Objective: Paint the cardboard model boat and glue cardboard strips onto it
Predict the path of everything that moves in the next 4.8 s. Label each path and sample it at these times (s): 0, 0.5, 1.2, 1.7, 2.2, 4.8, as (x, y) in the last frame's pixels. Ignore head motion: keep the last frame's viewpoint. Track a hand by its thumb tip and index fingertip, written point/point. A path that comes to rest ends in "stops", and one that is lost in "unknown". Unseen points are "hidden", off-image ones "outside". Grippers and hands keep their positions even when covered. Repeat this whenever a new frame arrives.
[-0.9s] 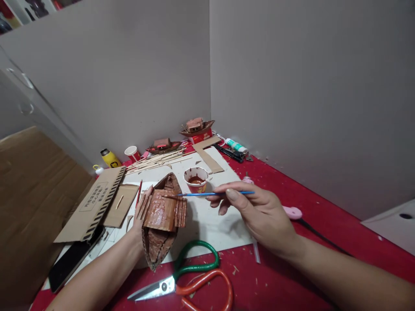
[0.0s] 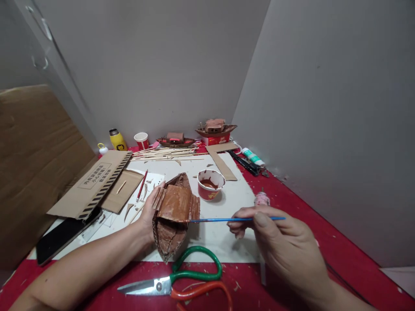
brown cardboard model boat: (174, 212) (176, 214) (176, 218) (175, 218) (176, 217) (165, 212)
blue paintbrush: (233, 219) (227, 219) (238, 214) (236, 209) (232, 227) (270, 218)
left hand: (166, 183)/(183, 191) (168, 186)/(187, 196) (175, 185)/(190, 198) (172, 187)/(185, 198) (173, 187)/(189, 199) (178, 190)/(194, 204)
right hand: (253, 214)/(239, 215) (252, 216)/(238, 216) (255, 209)/(242, 209) (246, 217)/(235, 212) (248, 228)/(232, 223) (285, 220)/(266, 219)

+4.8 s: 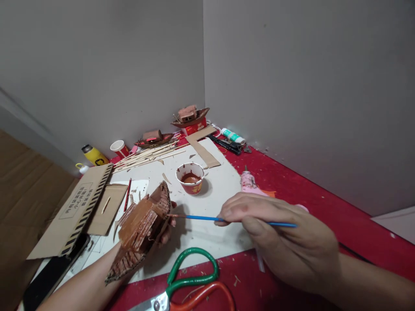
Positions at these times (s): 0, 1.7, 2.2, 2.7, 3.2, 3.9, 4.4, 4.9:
brown cardboard model boat: (141, 230) (153, 224) (155, 226) (157, 232) (161, 230) (161, 231) (159, 229) (143, 213)
blue paintbrush: (227, 220) (225, 233) (206, 236) (206, 228) (202, 228) (198, 233) (213, 206) (225, 174)
left hand: (152, 200)/(172, 210) (151, 199)/(167, 204) (149, 197)/(167, 206) (150, 200)/(172, 208) (152, 199)/(173, 206) (152, 200)/(171, 206) (148, 200)/(164, 203) (132, 192)/(149, 192)
right hand: (242, 219)/(222, 223) (238, 232)/(221, 237) (219, 236)/(201, 240) (221, 221)/(206, 224) (216, 223)/(203, 225) (211, 228)/(199, 228) (222, 207)/(209, 204) (226, 187)/(214, 176)

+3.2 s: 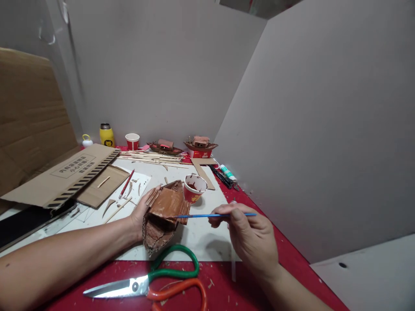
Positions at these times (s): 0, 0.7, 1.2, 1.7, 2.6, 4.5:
brown cardboard model boat: (165, 213) (164, 215) (164, 212) (157, 191) (156, 186) (155, 187)
blue paintbrush: (214, 215) (210, 218) (228, 201) (242, 183) (236, 183) (233, 184)
left hand: (163, 187)/(182, 198) (162, 188)/(179, 198) (159, 186)/(174, 194) (150, 173)/(164, 179) (141, 167)/(143, 170) (185, 307)/(194, 300)
right hand: (232, 210)/(217, 212) (226, 213)/(216, 211) (238, 201)/(228, 197) (242, 191)/(234, 181) (239, 198)/(232, 190) (236, 193)/(231, 181)

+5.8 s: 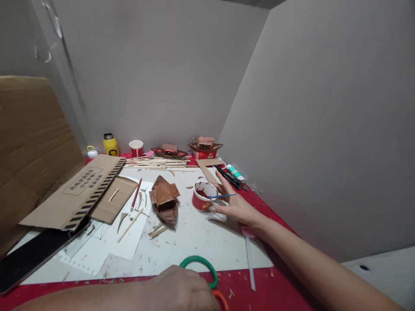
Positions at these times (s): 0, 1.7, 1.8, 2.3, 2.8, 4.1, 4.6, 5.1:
brown cardboard model boat: (165, 200) (165, 200) (165, 200) (165, 200) (165, 197) (155, 200) (165, 218) hidden
blue paintbrush: (217, 196) hidden (193, 162) stops
red paper cup of brown paint: (204, 196) hidden (190, 167) stops
left hand: outside outside outside (162, 194)/(164, 191) (146, 180)/(148, 180) (145, 187)/(164, 196) (161, 193)/(173, 205) unknown

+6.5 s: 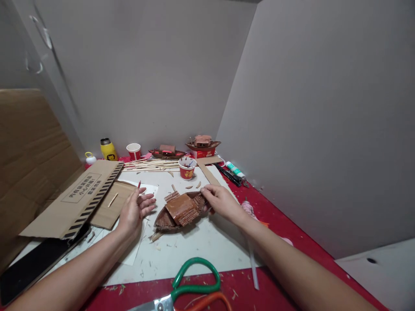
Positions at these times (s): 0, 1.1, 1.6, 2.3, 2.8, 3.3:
left hand: (141, 191)/(145, 190) (155, 197)/(154, 195) (160, 198)/(161, 197) (158, 196)/(159, 196) (159, 202)/(157, 193) (159, 201)/(160, 191)
right hand: (198, 189)/(200, 199) (207, 281)/(226, 300) (205, 276)/(222, 289) (202, 274)/(221, 287) (192, 292)/(219, 295) (209, 307)/outside

